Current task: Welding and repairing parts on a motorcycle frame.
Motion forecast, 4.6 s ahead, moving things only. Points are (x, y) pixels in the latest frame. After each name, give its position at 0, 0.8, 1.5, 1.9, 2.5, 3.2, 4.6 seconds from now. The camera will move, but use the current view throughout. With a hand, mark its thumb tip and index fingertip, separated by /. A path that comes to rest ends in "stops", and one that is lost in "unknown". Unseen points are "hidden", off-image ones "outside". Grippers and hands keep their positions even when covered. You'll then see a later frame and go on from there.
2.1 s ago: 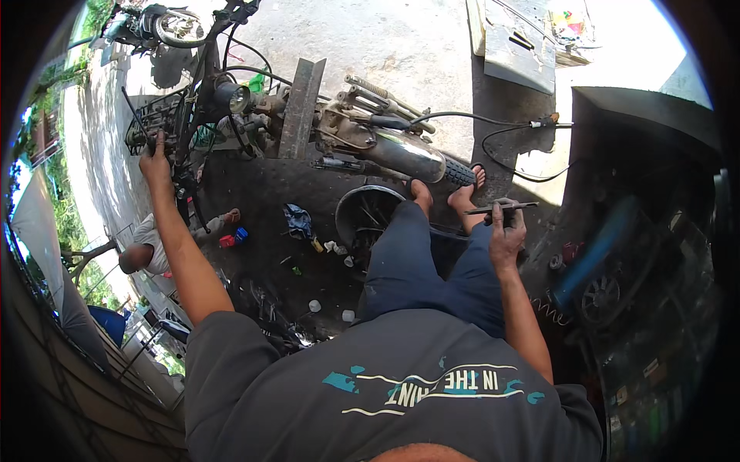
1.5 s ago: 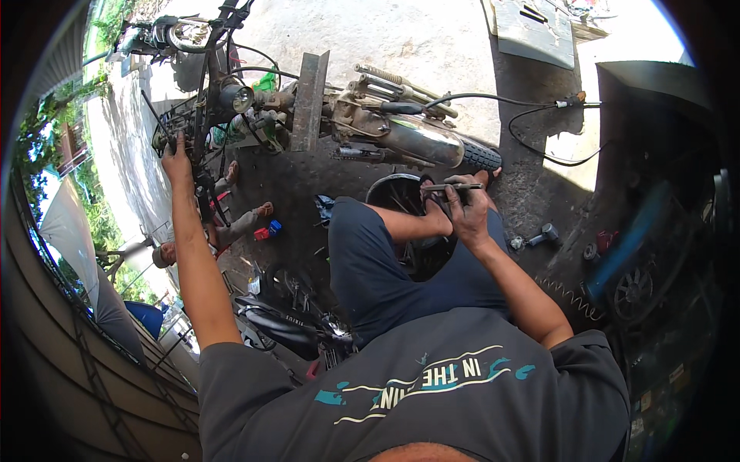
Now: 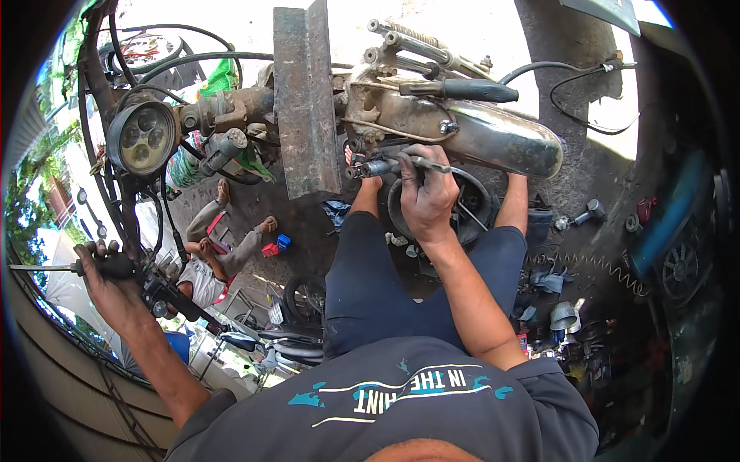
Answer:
steel tool bar: (421, 162) (414, 150) (439, 172) (429, 155) (435, 161) (427, 149) (449, 167)
right hand: (400, 157)/(410, 151) (402, 146)/(412, 143) (411, 153)/(423, 150) (407, 151)/(417, 146) (417, 153)/(426, 150) (410, 147)/(420, 144) (421, 151)/(432, 146)

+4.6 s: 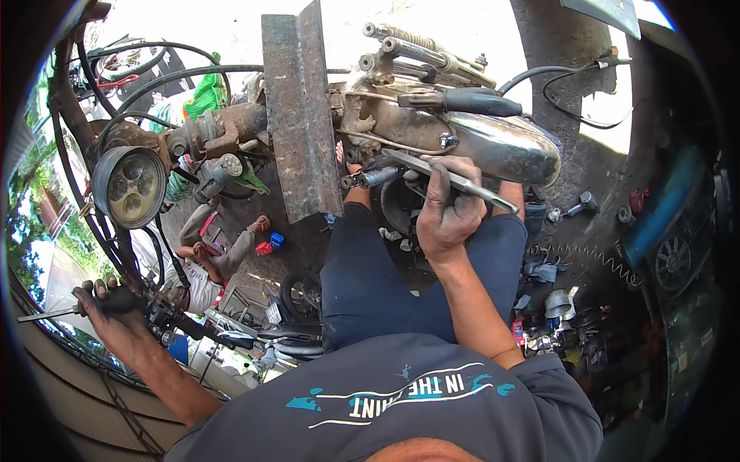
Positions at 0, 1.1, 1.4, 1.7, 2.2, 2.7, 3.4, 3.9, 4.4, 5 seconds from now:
steel tool bar: (449, 179) (421, 163) (417, 173) (437, 171) (431, 166) (418, 176) (441, 187) (442, 184) (438, 180) (444, 183)
right hand: (420, 162)/(432, 157) (396, 163)/(404, 159) (393, 169)/(399, 161) (417, 163)/(421, 160) (410, 163)/(416, 158) (399, 170)/(404, 163) (405, 168)/(412, 163) (416, 169)/(422, 164) (412, 171)/(419, 165) (417, 167)/(424, 163)

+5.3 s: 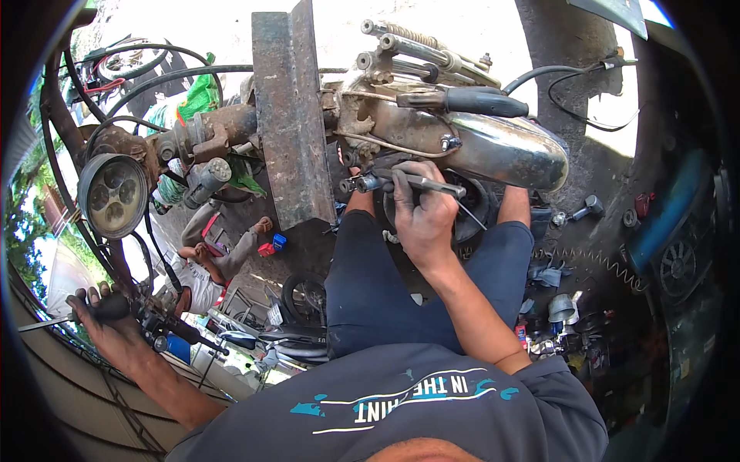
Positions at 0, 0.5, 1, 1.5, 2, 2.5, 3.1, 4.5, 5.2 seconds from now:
steel tool bar: (428, 182) (431, 181) (427, 177) (443, 187) (448, 187) (443, 176) (442, 181) (413, 235) (430, 235)
right hand: (406, 170)/(411, 167) (393, 171)/(399, 169) (407, 165)/(410, 162) (416, 171)/(420, 168) (422, 170)/(427, 167) (415, 168)/(422, 163) (421, 169)/(420, 166) (397, 231)/(398, 218) (415, 227)/(417, 216)

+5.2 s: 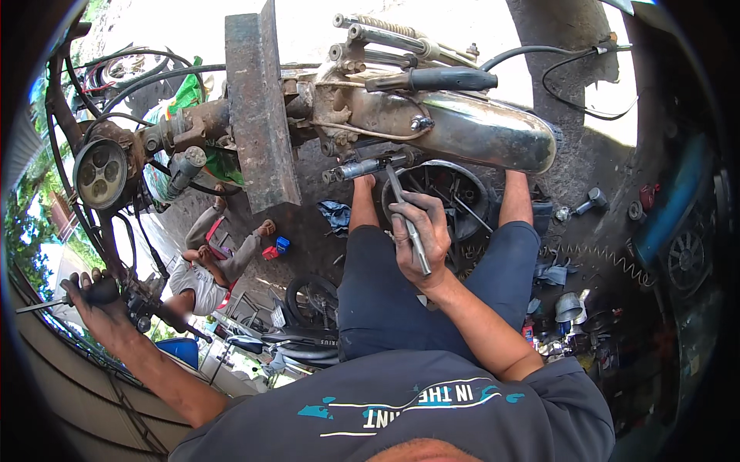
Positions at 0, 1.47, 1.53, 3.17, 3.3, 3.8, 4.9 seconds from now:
steel tool bar: (408, 221) (468, 179) (467, 180) (563, 163) (562, 151) (568, 138) (568, 138)
orange welding electrode holder: (609, 40) (609, 40) (609, 40) (609, 40) (609, 40) (609, 40) (655, 146)
old motorcycle with chrome fender: (217, 119) (213, 122) (214, 120) (204, 131) (194, 141) (172, 153) (196, 137)
left hand: (67, 282)/(76, 273) (66, 284)/(76, 277) (65, 284)/(76, 276) (71, 271)/(84, 264) (70, 268)/(82, 257) (67, 289)/(76, 273) (68, 282)/(79, 270)
right hand: (395, 215)/(397, 203) (468, 171)/(469, 167) (467, 172)/(467, 169) (558, 157)/(559, 156) (562, 148)/(563, 145) (584, 83)/(588, 86) (653, 151)/(642, 145)

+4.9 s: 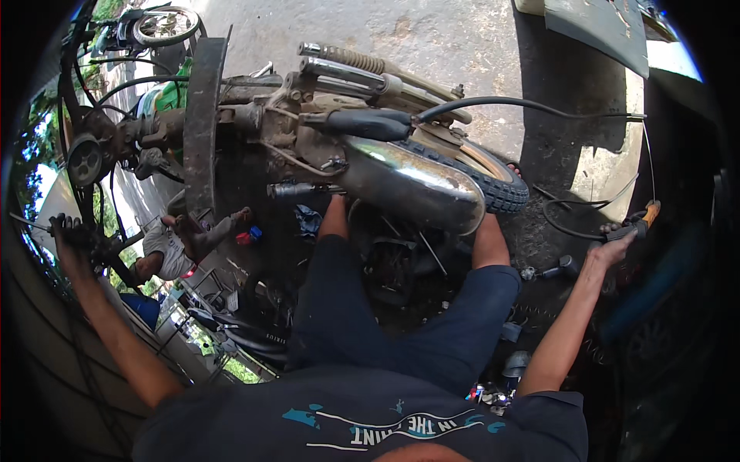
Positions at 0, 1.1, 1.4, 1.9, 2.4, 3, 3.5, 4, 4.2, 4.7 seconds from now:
black-handled screwdriver: (42, 228) (50, 255) (75, 289) (144, 247) hidden hidden (69, 80) (201, 113) (224, 100) (226, 75)
orange welding electrode holder: (637, 224) (421, 366) (363, 358) (404, 311) (389, 303) (379, 287) (392, 287) (388, 281) (382, 283) (378, 281)
old motorcycle with chrome fender: (179, 129) (162, 156) (162, 156) (162, 156) (162, 156) (212, 114) (134, 155) stops
left hand: (54, 221)/(64, 213) (53, 236)/(61, 227) (91, 279)/(82, 257) (164, 268)/(175, 254) unknown
right hand: (634, 229)/(622, 221) (381, 398)/(425, 379) (330, 383)/(368, 376) (374, 345)/(404, 332) (368, 344)/(396, 328) (357, 327)/(386, 314) (368, 327)/(395, 315) (365, 323)/(392, 312) (362, 325)/(389, 313) (358, 324)/(388, 309)

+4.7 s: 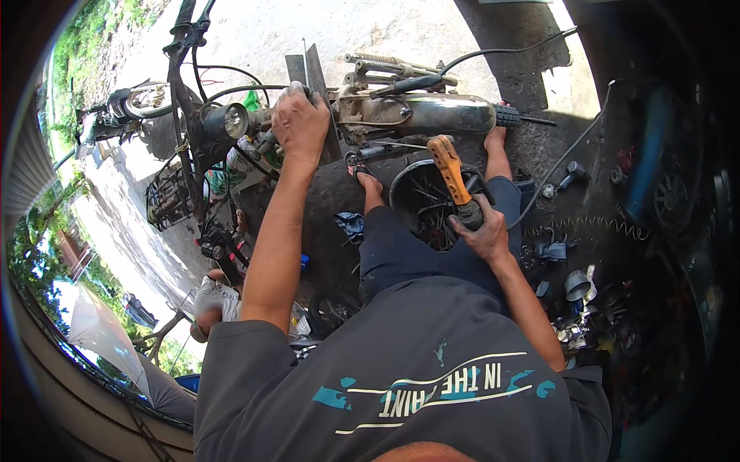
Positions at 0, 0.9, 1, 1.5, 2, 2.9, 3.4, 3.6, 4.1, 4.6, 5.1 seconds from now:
orange welding electrode holder: (454, 181) (447, 181) (447, 180) (447, 179) (448, 171) (444, 174) (448, 168) (444, 170) (445, 169) (451, 161) (442, 169)
left hand: (316, 94)/(301, 93) (309, 87)/(299, 79) (310, 86)/(299, 79) (312, 85)/(298, 77) (310, 86)/(299, 76) (311, 84)/(299, 75) (311, 84)/(296, 76) (312, 84)/(301, 74) stops
right hand: (453, 219)/(468, 198) (448, 217)/(463, 195) (448, 216)/(463, 194) (448, 215)/(463, 193) (454, 207)/(466, 187) (449, 214)/(464, 191) (451, 206)/(465, 186) (453, 205)/(464, 186) (449, 204)/(463, 186) stops

